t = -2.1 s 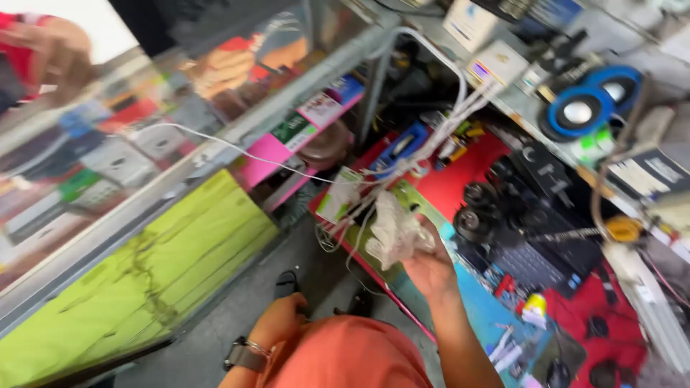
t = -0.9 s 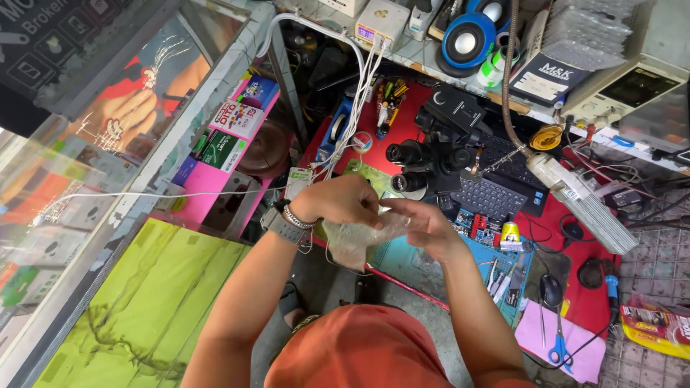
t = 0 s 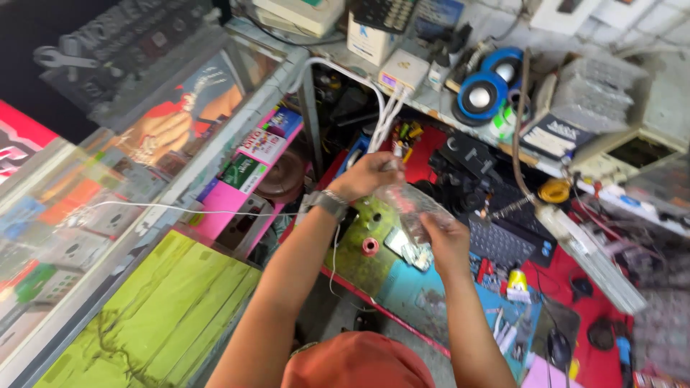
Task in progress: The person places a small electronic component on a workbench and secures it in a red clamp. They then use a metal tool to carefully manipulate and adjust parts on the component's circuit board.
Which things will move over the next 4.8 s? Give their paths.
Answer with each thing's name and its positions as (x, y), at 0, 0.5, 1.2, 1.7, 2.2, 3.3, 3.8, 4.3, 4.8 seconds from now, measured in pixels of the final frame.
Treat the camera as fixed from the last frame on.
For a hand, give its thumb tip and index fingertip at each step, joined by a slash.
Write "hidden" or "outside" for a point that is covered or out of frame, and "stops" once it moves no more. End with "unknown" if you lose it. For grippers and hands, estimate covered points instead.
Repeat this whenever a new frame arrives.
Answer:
clear bubble wrap pouch: (413, 207) (422, 212) (424, 212) (418, 212) (412, 215) (409, 214) (411, 205) (413, 184) (412, 197)
left hand: (407, 178)/(408, 171) (410, 163)/(399, 181) (402, 171)/(405, 181) (410, 179)/(410, 174) (400, 180)/(403, 182) (392, 255)/(395, 254) (397, 196)/(409, 186) (406, 174)/(412, 178) (392, 178)/(396, 189)
right hand: (424, 214)/(423, 217) (424, 233)/(417, 249) (416, 241)/(413, 248) (429, 230)/(428, 231) (415, 248)/(410, 259) (416, 273)/(414, 273) (401, 230)/(397, 218) (396, 199)/(398, 186) (394, 192)/(399, 185)

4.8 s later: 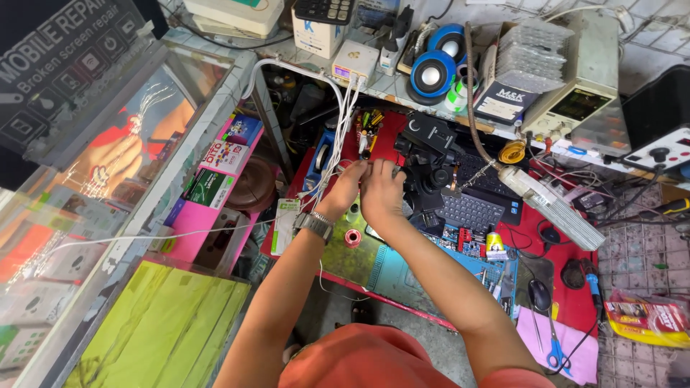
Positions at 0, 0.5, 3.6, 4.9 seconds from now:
black stereo microscope: (427, 160) (422, 165) (419, 190) (347, 142)
black computer mouse: (539, 295) (539, 295) (539, 295) (526, 270)
left hand: (364, 164)/(371, 174) (177, 259)/(176, 255) (429, 244)/(394, 225) (401, 210)/(376, 193)
right hand: (370, 177)/(373, 169) (442, 152)/(439, 134) (435, 355)/(434, 359) (520, 273)/(527, 260)

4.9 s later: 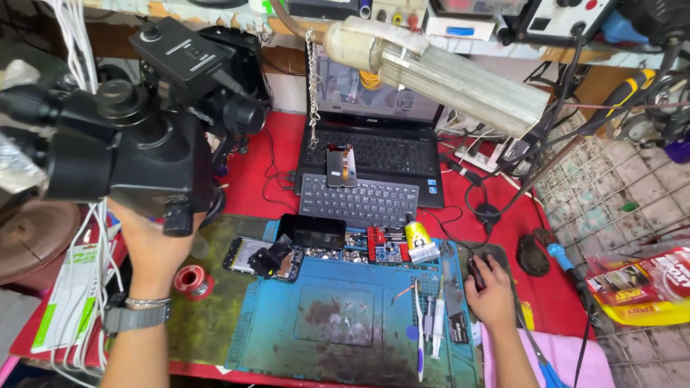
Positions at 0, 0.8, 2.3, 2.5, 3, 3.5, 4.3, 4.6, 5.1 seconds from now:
black stereo microscope: (151, 129) (186, 222) stops
red clamp with circuit board: (388, 246) (388, 246) (403, 249) (406, 244) (365, 291) (353, 297) (340, 309) stops
yellow glue tube: (419, 240) (419, 240) (427, 238) (451, 244) (439, 253) stops
left hand: (208, 196)/(133, 164) (243, 377)/(230, 364) (397, 265)/(403, 231) (395, 268)/(396, 234) (360, 324)/(349, 286) (359, 331)/(333, 300) outside/(325, 367) (337, 384)/(324, 367) outside
right hand: (472, 280)/(475, 257) (469, 278)/(467, 259) (419, 253)/(443, 237) (439, 259)/(466, 247) (426, 279)/(457, 255) (391, 319)/(408, 299) (449, 330)/(464, 321) (448, 326)/(462, 318) (443, 324)/(457, 314)

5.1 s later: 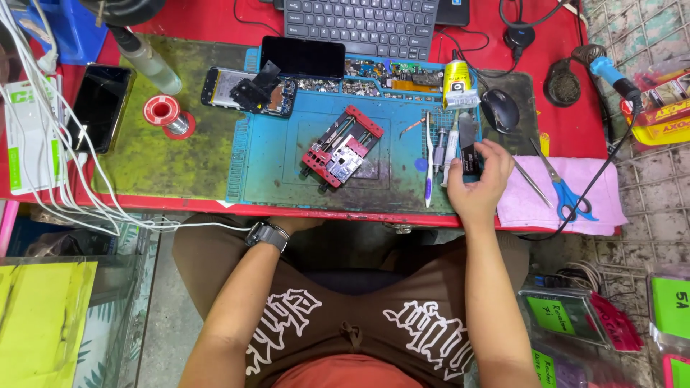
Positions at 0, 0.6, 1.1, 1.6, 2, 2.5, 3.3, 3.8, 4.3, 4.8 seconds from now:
red clamp with circuit board: (342, 149) (342, 149) (344, 157) (363, 157) stops
metal tweezers: (533, 183) (533, 183) (533, 183) (533, 183) (533, 183) (533, 183) (533, 183) (533, 183) (526, 175) (361, 231)
left hand: (336, 253)/(330, 245) (357, 269)/(356, 261) (337, 204)/(310, 159) (375, 202)/(338, 168) (348, 204)/(333, 176) (341, 191)/(333, 178) (340, 189)/(331, 177) (327, 186)/(329, 179) (328, 186)/(324, 179) (364, 234)/(371, 223)
right hand: (457, 159)/(475, 146) (440, 166)/(463, 145) (441, 172)/(466, 151) (442, 173)/(458, 156) (384, 205)/(395, 158) (375, 194)/(383, 157) (376, 195)/(385, 161) (455, 199)/(455, 190) (540, 196)/(539, 189) (382, 242)/(379, 233)

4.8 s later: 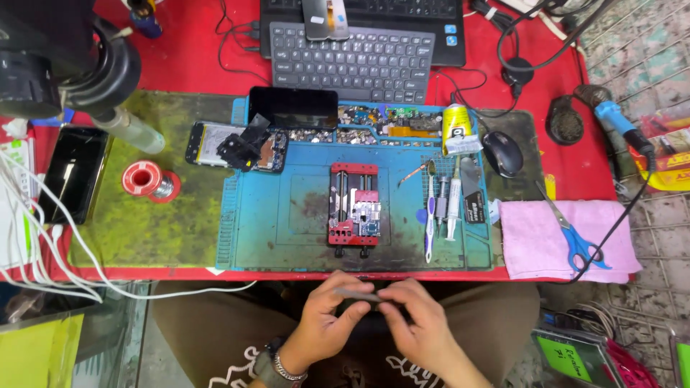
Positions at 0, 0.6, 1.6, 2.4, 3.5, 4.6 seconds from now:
metal tweezers: (361, 296) (275, 243) (280, 211) (280, 212) (276, 219) (317, 235)
left hand: (365, 305)/(372, 289) (289, 241)/(297, 239) (299, 212)/(293, 209) (300, 212)/(292, 208) (293, 218)/(289, 216) (341, 226)/(334, 225)
right hand: (384, 304)/(380, 294) (434, 254)/(431, 260) (464, 225)/(468, 228) stops

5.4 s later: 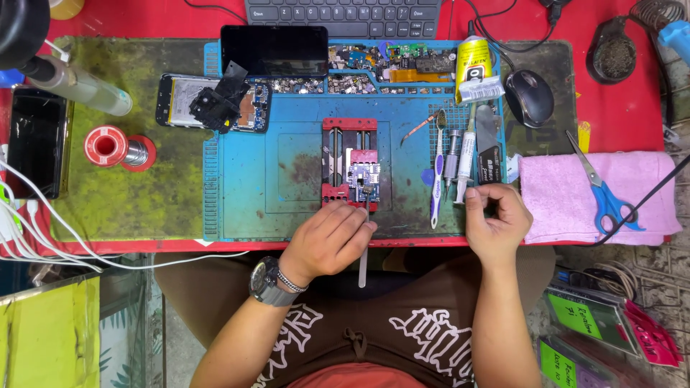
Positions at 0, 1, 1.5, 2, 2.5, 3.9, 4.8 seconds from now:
metal tweezers: (364, 246) (310, 182) (316, 182) (317, 184) (316, 184) (315, 184) (322, 199)
left hand: (371, 228)/(372, 225) (332, 184)/(327, 178) (342, 189)/(336, 182) (344, 189)/(338, 183) (343, 190)/(337, 183) (344, 188)/(339, 183) (350, 196)/(344, 194)

